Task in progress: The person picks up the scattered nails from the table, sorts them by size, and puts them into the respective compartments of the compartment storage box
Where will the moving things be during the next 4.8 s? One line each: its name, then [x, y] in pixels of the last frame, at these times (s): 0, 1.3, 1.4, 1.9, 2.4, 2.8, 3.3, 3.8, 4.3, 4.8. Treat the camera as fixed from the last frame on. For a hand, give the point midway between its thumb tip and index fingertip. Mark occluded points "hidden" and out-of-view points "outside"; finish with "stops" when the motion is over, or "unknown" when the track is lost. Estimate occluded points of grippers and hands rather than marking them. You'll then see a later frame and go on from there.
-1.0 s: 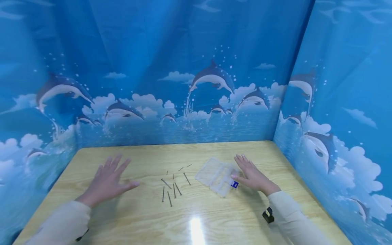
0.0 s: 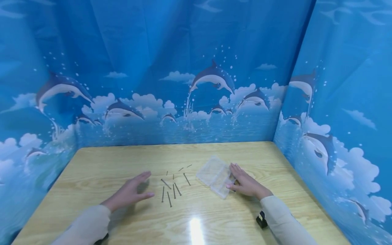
long dark metal nail: [166, 184] [166, 184] [166, 184] [166, 183] [167, 184] [167, 184] [167, 181] [169, 177] [191, 170] [209, 173]
left hand: [151, 183] [160, 180] [160, 179] [161, 179] [162, 180] [162, 180] [160, 180] [163, 177] [184, 171] [203, 175]

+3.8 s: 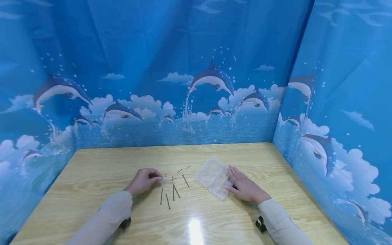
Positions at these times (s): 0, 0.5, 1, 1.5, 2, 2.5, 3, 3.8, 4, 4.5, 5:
long dark metal nail: [168, 178] [189, 171] [208, 174] [219, 177] [219, 179] stops
left hand: [162, 179] [183, 173] [202, 177] [215, 181] [217, 181] [218, 182] [218, 182] [200, 178] [187, 178] [164, 188] [157, 203]

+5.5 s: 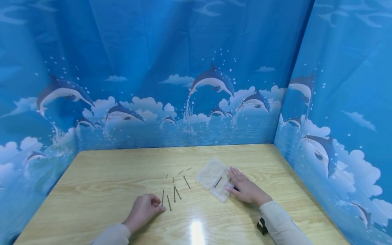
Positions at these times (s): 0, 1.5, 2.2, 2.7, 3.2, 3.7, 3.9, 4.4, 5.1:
long dark metal nail: [163, 198] [165, 194] [163, 191] [173, 185] [194, 181] [213, 179] [218, 179] [223, 178] [221, 181]
left hand: [162, 206] [158, 202] [156, 195] [167, 189] [188, 186] [207, 184] [213, 185] [218, 185] [219, 186]

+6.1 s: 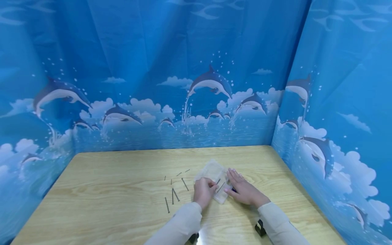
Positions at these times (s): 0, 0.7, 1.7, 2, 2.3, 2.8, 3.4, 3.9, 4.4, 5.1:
long dark metal nail: [167, 205] [167, 205] [167, 205] [167, 205] [167, 205] [167, 205] [166, 203] [162, 198] stops
left hand: [217, 187] [210, 182] [175, 190] [167, 200] [166, 210] [168, 213] [166, 211] [155, 206] [157, 207] [155, 205]

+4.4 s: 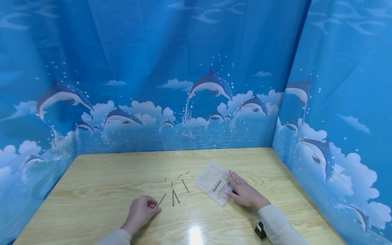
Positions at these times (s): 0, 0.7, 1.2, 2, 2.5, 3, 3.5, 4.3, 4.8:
long dark metal nail: [162, 200] [162, 199] [160, 198] [174, 185] [198, 183] [215, 182] [220, 183] [221, 185] [220, 186]
left hand: [158, 208] [155, 206] [154, 204] [169, 193] [192, 190] [210, 188] [215, 189] stops

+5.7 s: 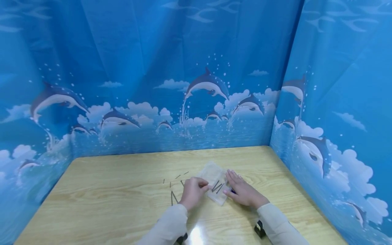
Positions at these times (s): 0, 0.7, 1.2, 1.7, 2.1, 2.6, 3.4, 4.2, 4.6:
left hand: [210, 186] [177, 189] [166, 200] [167, 205] [170, 207] [171, 206] [171, 205] [168, 204] [165, 202]

